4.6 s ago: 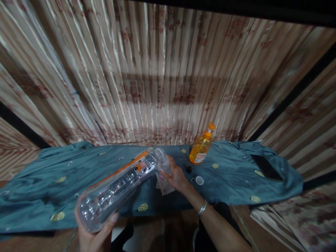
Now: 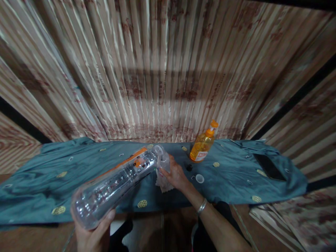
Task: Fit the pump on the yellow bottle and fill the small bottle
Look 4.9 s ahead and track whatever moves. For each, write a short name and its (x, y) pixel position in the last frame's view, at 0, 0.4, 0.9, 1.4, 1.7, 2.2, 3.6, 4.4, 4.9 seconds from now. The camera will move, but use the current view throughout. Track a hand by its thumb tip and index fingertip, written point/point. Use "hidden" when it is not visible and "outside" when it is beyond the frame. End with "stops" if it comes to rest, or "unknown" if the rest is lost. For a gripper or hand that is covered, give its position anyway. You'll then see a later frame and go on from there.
left hand: (115, 202)/(92, 186) (115, 203)/(92, 188) (118, 204)/(92, 186) (118, 209)/(88, 187) (118, 207)/(88, 186) (118, 206)/(89, 186) (118, 205)/(105, 195) stops

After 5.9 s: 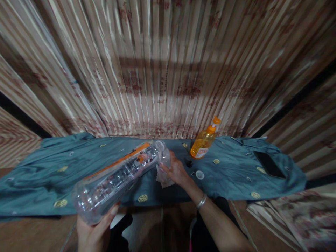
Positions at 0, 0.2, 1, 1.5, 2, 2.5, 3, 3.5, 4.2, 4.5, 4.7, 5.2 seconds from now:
large clear bottle with orange label: (118, 181) (118, 181) (118, 182) (118, 182) (118, 182) (120, 179) (122, 176) (124, 174) (121, 172) stops
left hand: (119, 199)/(100, 184) (118, 199)/(99, 184) (117, 201)/(97, 184) (119, 200)/(102, 186) (118, 200)/(103, 187) (120, 199)/(99, 184) (121, 197)/(101, 180) (120, 195)/(102, 180) (117, 195)/(98, 177) stops

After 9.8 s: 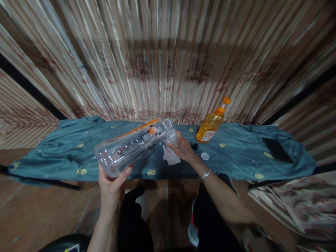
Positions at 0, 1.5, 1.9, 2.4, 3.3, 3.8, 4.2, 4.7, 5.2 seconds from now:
left hand: (133, 165)/(115, 150) (132, 164)/(108, 149) stops

